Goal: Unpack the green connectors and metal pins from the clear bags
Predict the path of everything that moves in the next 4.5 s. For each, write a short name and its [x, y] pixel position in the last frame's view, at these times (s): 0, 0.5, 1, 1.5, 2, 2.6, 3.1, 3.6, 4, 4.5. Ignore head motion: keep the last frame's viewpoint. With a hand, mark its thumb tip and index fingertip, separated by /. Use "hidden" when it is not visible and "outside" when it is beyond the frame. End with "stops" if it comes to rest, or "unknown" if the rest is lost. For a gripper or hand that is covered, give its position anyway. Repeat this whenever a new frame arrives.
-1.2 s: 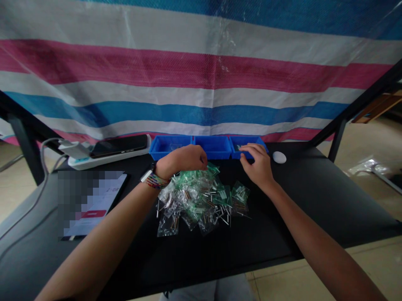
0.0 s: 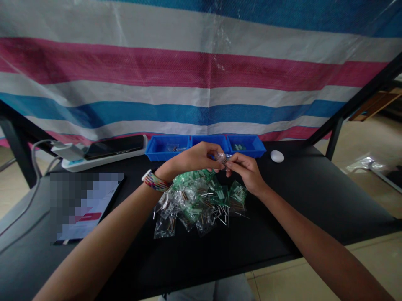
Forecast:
clear bag of metal pins: [222, 158] [224, 161] [225, 160] [228, 156] [227, 153] [227, 157] [183, 131] [178, 147] stops
small bag of green connectors: hidden hidden hidden hidden hidden hidden hidden hidden [219, 167] [219, 157]
left hand: [225, 169]/[224, 162] [224, 171]/[224, 163] [226, 154]/[217, 164] [224, 155]/[223, 158] [225, 152]/[220, 159] [225, 155]/[224, 161] [187, 135]/[186, 132] [180, 135]/[179, 135] [198, 139]/[197, 143] [222, 163]/[220, 163]
right hand: [226, 163]/[229, 169] [226, 164]/[229, 167] [228, 159]/[231, 161] [234, 158]/[230, 154] [230, 157]/[230, 155] [230, 159]/[226, 157] [223, 170]/[214, 166] [217, 177]/[210, 175] [226, 161]/[224, 163] [228, 158]/[227, 159]

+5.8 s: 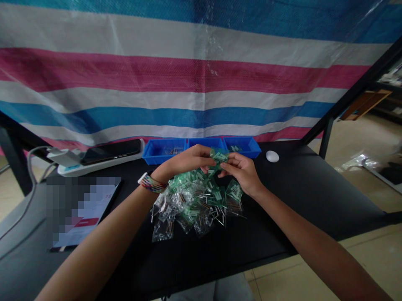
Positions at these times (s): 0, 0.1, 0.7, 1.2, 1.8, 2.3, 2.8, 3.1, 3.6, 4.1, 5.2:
small bag of green connectors: [219, 159] [219, 159] [219, 162] [219, 161] [221, 156] [219, 155] [226, 156] [219, 157] [219, 155] [245, 140] [235, 149]
left hand: [218, 166]/[216, 168] [218, 165]/[216, 168] [217, 166]/[216, 169] [220, 163]/[210, 168] [215, 144]/[204, 179] [220, 156]/[217, 160] [222, 154]/[213, 162] [218, 144]/[213, 168] [220, 154]/[214, 154] [216, 160]/[214, 161] [211, 156]/[214, 155]
right hand: [220, 164]/[222, 161] [219, 165]/[222, 162] [218, 167]/[221, 168] [218, 167]/[224, 170] [224, 160]/[226, 164] [229, 158]/[227, 147] [225, 159]/[229, 159] [225, 162]/[225, 159] [232, 156]/[230, 143] [249, 144]/[250, 141] [235, 153]/[232, 152]

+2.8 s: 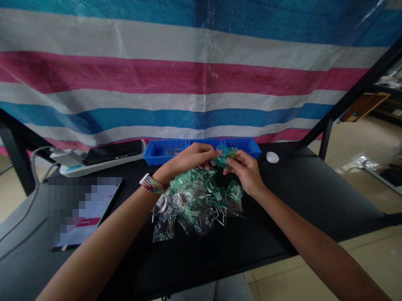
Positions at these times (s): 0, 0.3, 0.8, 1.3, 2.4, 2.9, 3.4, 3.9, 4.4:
small bag of green connectors: [226, 156] [220, 158] [220, 156] [245, 141] [236, 150] stops
small bag of green connectors: hidden hidden hidden hidden [213, 161] [217, 164] [220, 162] [220, 159] [223, 160]
left hand: [223, 155]/[213, 162] [218, 145]/[214, 169] [220, 155]/[215, 155] [216, 160]/[214, 162] [212, 157]/[215, 155] [221, 155]/[221, 155] [220, 157]/[217, 157] [213, 144]/[208, 162] [221, 158]/[220, 163]
right hand: [226, 159]/[229, 160] [225, 162]/[225, 160] [232, 156]/[231, 144] [249, 145]/[250, 142] [235, 153]/[232, 153] [220, 165]/[222, 170] [220, 168]/[219, 165] [220, 167]/[223, 164] [229, 162]/[220, 159]

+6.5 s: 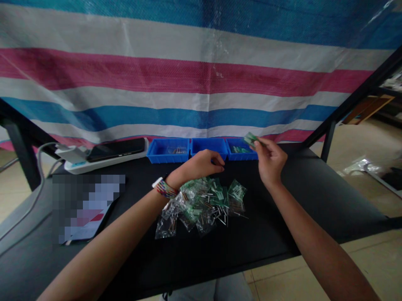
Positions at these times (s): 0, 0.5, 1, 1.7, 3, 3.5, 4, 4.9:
small bag of green connectors: [251, 140] [240, 149] [240, 149] [240, 149] [240, 149] [240, 149] [240, 149] hidden
small bag of green connectors: [237, 191] [240, 190] [232, 159] [223, 151] [224, 153] [223, 159] [219, 170] [249, 144]
left hand: [222, 171]/[224, 168] [234, 190]/[241, 182] [227, 157]/[227, 152] [227, 163]/[226, 163] [222, 163]/[218, 166] [223, 162]/[214, 166] [222, 157]/[218, 166] [217, 157]/[221, 154]
right hand: [256, 142]/[255, 138] [257, 142]/[248, 144] [237, 150]/[232, 149] [227, 159]/[226, 159] [224, 165]/[224, 165] [221, 168]/[224, 167] [224, 165]/[225, 163] [247, 147]/[245, 143]

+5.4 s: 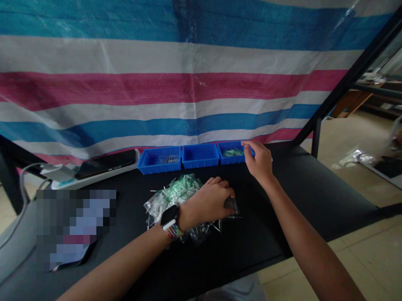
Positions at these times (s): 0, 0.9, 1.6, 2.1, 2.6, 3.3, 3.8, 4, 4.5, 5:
clear bag of metal pins: [231, 207] [215, 163] [215, 165] [215, 165] [216, 165] [217, 173] [220, 164] [213, 167] [217, 166] [218, 164]
left hand: [233, 213]/[232, 202] [222, 164]/[216, 165] [226, 171]/[223, 176] [223, 170]/[220, 174] [222, 165]/[219, 170] [220, 168]/[215, 174] [218, 162]/[213, 167] [211, 155]/[209, 168] [216, 162]/[215, 168] [217, 162]/[215, 168]
right hand: [245, 148]/[239, 145] [221, 163]/[224, 168] [218, 165]/[221, 170] [220, 163]/[222, 168] [220, 164]/[221, 166] [217, 168]/[218, 169] [216, 170]/[218, 169] [215, 170]/[216, 168] [222, 164]/[216, 166] [219, 164]/[220, 165]

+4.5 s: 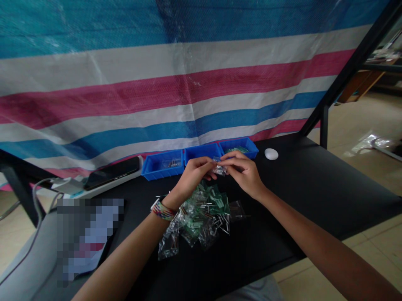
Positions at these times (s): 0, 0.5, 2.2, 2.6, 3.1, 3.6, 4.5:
clear bag of metal pins: [219, 167] [220, 166] [170, 164] stops
small bag of green connectors: hidden hidden [215, 185] [217, 174] [212, 165] [220, 164] [215, 166]
left hand: [219, 163]/[218, 169] [219, 162]/[218, 169] [172, 150]/[174, 152] [213, 182]/[212, 175] [213, 177]/[213, 174] [210, 160]/[211, 186] [218, 168]/[214, 167]
right hand: [224, 165]/[219, 166] [221, 165]/[223, 165] [217, 182]/[221, 180] [219, 170]/[222, 165] [215, 176]/[217, 171] [220, 167]/[223, 168] [217, 170]/[221, 169]

